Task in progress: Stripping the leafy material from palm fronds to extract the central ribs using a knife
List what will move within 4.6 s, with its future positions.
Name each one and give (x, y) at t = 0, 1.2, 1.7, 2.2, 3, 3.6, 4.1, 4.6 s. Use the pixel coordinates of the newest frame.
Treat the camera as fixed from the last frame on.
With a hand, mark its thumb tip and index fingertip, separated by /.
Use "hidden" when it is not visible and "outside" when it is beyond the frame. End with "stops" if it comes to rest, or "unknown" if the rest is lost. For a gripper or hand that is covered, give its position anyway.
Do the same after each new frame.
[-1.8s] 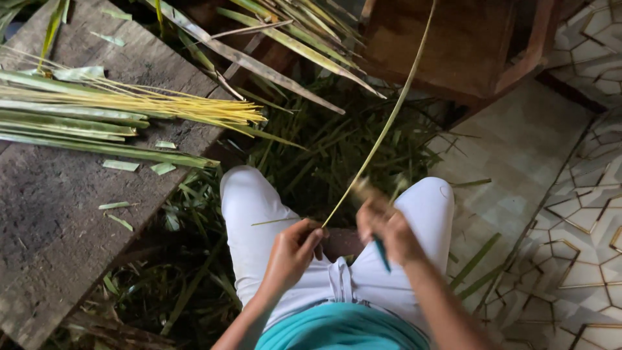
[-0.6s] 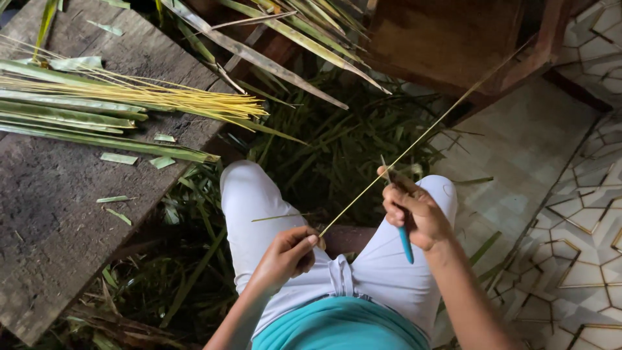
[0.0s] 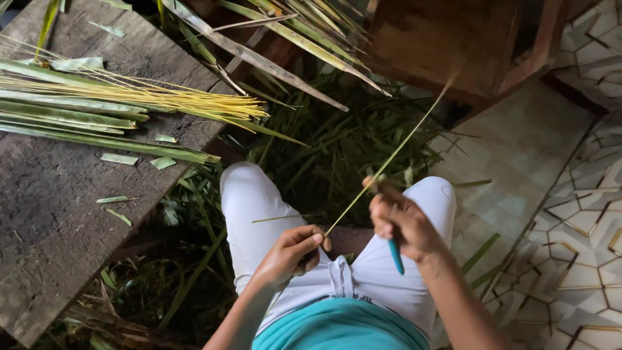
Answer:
knife with teal handle: (387, 226) (364, 238) (358, 239) (352, 242) (361, 236) (350, 253) (353, 253) (398, 209)
long thin palm leaf rib: (391, 158) (418, 118) (428, 113) (423, 134) (415, 125) (408, 144) (414, 141) (374, 164)
left hand: (319, 233)/(326, 247) (322, 233)/(330, 240) (325, 223)/(330, 216) (326, 228)/(330, 220) (326, 230)/(331, 223) (323, 232)/(329, 221) (323, 234)/(329, 225) (310, 244)/(315, 236)
right hand: (379, 210)/(365, 184) (354, 229)/(346, 201) (348, 231)/(337, 203) (345, 230)/(338, 205) (351, 227)/(341, 204) (343, 240)/(333, 211) (347, 236)/(337, 208) (393, 190)/(385, 169)

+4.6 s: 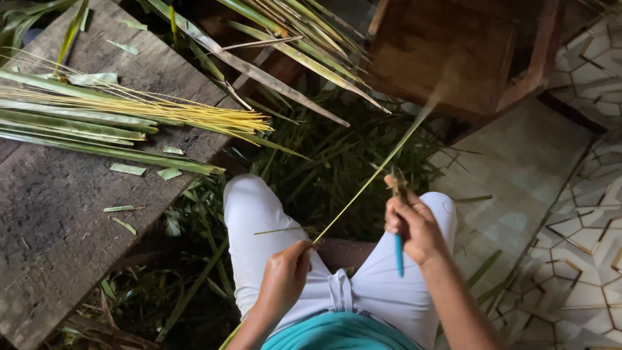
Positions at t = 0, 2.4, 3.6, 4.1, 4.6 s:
knife with teal handle: (398, 222) (362, 215) (356, 257) (383, 233) (386, 224)
long thin palm leaf rib: (374, 177) (418, 113) (421, 125) (392, 145) (396, 157)
left hand: (310, 256)/(315, 247) (344, 246)/(343, 233) (324, 244)/(332, 236) (314, 250)/(323, 243) (316, 250)/(327, 247)
right hand: (393, 203)/(385, 182) (383, 215)/(380, 196) (351, 243)/(339, 214) (375, 213)/(364, 191) (377, 211)/(364, 188)

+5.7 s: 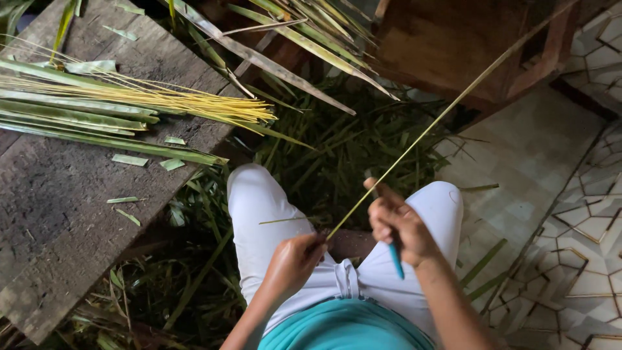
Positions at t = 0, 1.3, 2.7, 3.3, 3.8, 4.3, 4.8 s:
knife with teal handle: (386, 227) (356, 253) (360, 252) (384, 222) (362, 250) (401, 220) (391, 228)
long thin palm leaf rib: (426, 131) (408, 120) (412, 123) (424, 122) (407, 116) (411, 140) (415, 133)
left hand: (323, 250)/(327, 246) (330, 240)/(335, 232) (332, 236)/(340, 236) (329, 229)/(331, 216) (333, 232)/(341, 220) (320, 252)/(332, 244) (317, 251)/(325, 231)
right hand: (379, 213)/(368, 184) (348, 241)/(338, 214) (350, 245)/(340, 212) (372, 209)/(365, 181) (350, 235)/(338, 210) (389, 197)/(375, 178) (379, 208)/(365, 188)

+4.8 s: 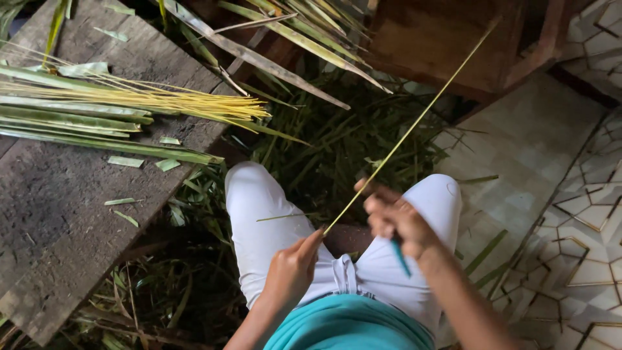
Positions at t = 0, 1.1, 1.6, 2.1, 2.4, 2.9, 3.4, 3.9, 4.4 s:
knife with teal handle: (388, 227) (394, 223) (361, 250) (364, 258) (392, 226) (393, 230) (369, 243) (354, 253) (383, 219)
long thin palm leaf rib: (410, 130) (416, 127) (396, 122) (404, 119) (420, 122) (419, 121) (405, 122) (395, 120) (406, 121)
left hand: (315, 251)/(322, 230) (304, 250)/(311, 233) (320, 244)/(329, 250) (322, 242)/(330, 236) (319, 252)/(327, 238) (318, 250)/(324, 239) (326, 243)/(331, 227) (328, 234)/(328, 239) (331, 241)/(332, 252)
right hand: (376, 207)/(361, 186) (384, 200)/(374, 181) (350, 237)/(338, 212) (349, 237)/(336, 211) (381, 208)/(367, 187) (381, 207)/(368, 190) (357, 223)/(344, 200) (345, 250)/(332, 218) (373, 206)/(364, 182)

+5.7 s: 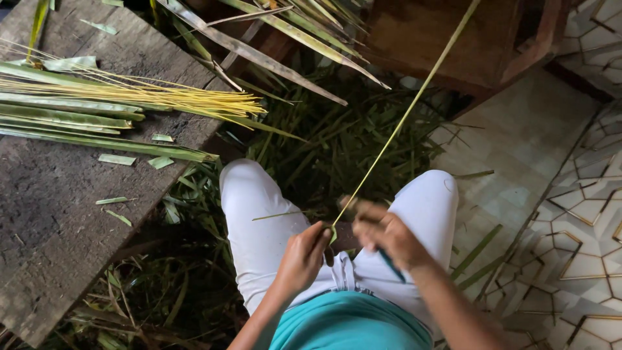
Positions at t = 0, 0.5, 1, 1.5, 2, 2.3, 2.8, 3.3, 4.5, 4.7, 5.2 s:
knife with teal handle: (376, 243) (393, 226) (388, 222) (383, 234) (372, 242) (378, 240) (380, 229) (425, 203) (371, 245) (380, 235) (399, 204)
long thin palm leaf rib: (408, 112) (421, 117) (410, 125) (403, 120) (418, 118) (426, 116) (428, 114) (392, 103) (356, 211) (360, 203) (341, 206)
left hand: (329, 233)/(331, 245) (329, 239)/(332, 251) (320, 244)/(324, 251) (319, 242)/(322, 257) (321, 238)/(324, 231) (320, 239)/(323, 229) (324, 243)/(327, 217) (317, 222)/(319, 216) (343, 229)/(345, 202) (349, 219)/(356, 211) (331, 229)/(336, 221)
right hand: (361, 226)/(348, 200) (379, 206)/(367, 181) (378, 203)/(367, 181) (370, 213)/(356, 192) (359, 225)/(344, 204) (363, 218)/(351, 193) (370, 211)/(358, 188) (418, 179)/(411, 156) (362, 230)/(354, 206) (369, 225)/(371, 202) (390, 185)/(399, 154)

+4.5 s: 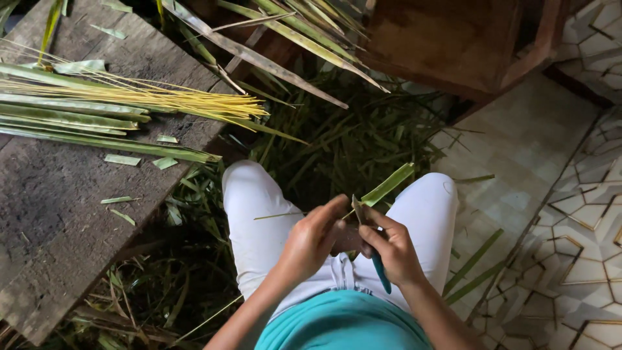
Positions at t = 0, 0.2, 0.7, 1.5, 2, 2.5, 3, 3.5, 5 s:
knife with teal handle: (370, 244) (379, 234) (399, 203) (380, 211) (365, 234) (377, 217) (354, 244) (386, 209) (377, 235)
long thin palm leaf rib: (355, 210) (360, 202) (340, 205) (344, 202) (347, 182) (346, 200) (354, 180) (350, 198) (357, 193)
left hand: (342, 227)/(345, 201) (349, 218)/(355, 211) (330, 229)/(335, 221) (331, 231)/(336, 221) (329, 218)/(332, 212) (331, 231)/(336, 225) (332, 220)/(333, 212) (326, 234)/(330, 230) (334, 230)/(337, 227)
right hand: (362, 229)/(353, 206) (369, 224)/(370, 201) (389, 185)/(397, 154) (368, 193)/(370, 161) (353, 209)/(352, 185) (366, 190)/(362, 173) (339, 225)/(335, 199) (379, 182)/(373, 165) (366, 206)/(359, 187)

